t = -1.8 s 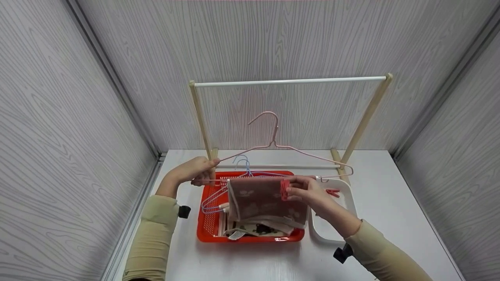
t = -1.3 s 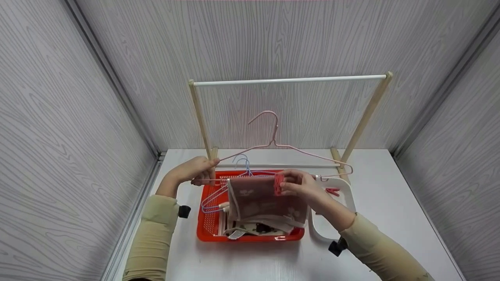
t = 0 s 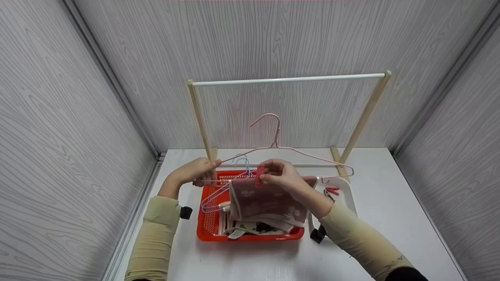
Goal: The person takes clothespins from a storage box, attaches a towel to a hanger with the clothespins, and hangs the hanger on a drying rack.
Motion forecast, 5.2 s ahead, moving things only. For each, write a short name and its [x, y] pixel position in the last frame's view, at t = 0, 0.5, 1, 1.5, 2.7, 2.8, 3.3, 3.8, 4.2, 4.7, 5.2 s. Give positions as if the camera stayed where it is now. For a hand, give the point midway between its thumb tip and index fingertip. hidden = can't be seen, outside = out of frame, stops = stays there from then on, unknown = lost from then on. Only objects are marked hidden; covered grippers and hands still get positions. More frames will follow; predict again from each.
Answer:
red clothespin: [259, 176] [250, 172] [243, 172] [238, 174] [236, 178] stops
right hand: [256, 169] [247, 168] [241, 167] [234, 169] [232, 174] [232, 174] [233, 173] [236, 172] [242, 176] [253, 180] [266, 184]

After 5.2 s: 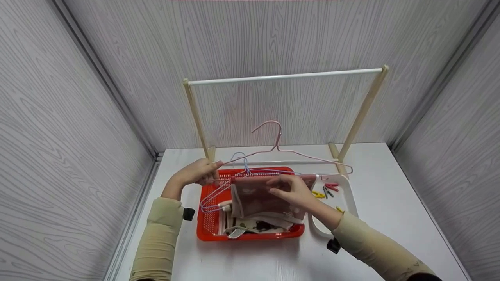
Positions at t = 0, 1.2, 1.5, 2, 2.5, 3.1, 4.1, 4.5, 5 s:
right hand: [265, 184] [294, 186] [300, 187] [310, 189] [320, 189] [327, 191] [328, 196] [325, 196] [323, 196]

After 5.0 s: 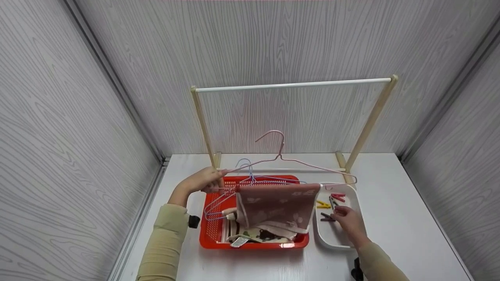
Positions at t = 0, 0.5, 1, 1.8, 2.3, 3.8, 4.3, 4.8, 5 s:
right hand: [329, 207] [327, 209] [324, 211] [323, 214] [322, 214] [325, 211] stops

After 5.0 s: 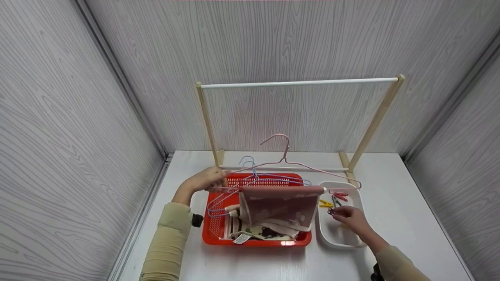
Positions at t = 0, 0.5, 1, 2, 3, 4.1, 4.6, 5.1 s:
dark purple clothespin: [331, 212] [332, 213] [331, 213] [334, 209] [331, 201] [327, 199] [327, 194] [327, 189]
right hand: [328, 209] [328, 211] [328, 211] [331, 205] [327, 198] [327, 193] [328, 190] [327, 186]

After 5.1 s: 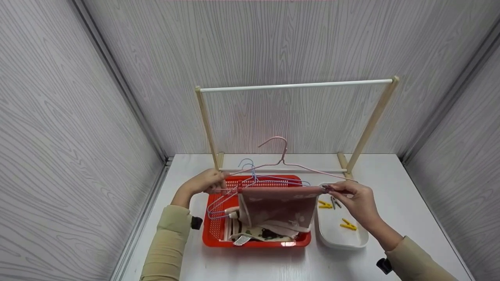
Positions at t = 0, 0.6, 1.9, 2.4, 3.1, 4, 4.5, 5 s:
right hand: [326, 187] [322, 188] [323, 183] [327, 183] [337, 175] [340, 171] [340, 174] [341, 175]

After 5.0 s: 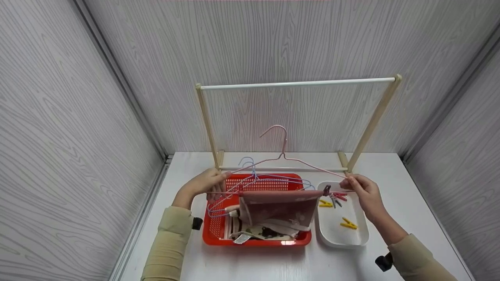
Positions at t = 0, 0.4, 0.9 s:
pink wire hanger: [283, 157] [283, 154] [289, 143]
red clothespin: [241, 190] [241, 187] [246, 173]
dark purple clothespin: [327, 190] [328, 186] [335, 177]
left hand: [224, 180] [225, 175] [229, 161]
right hand: [342, 174] [345, 172] [354, 163]

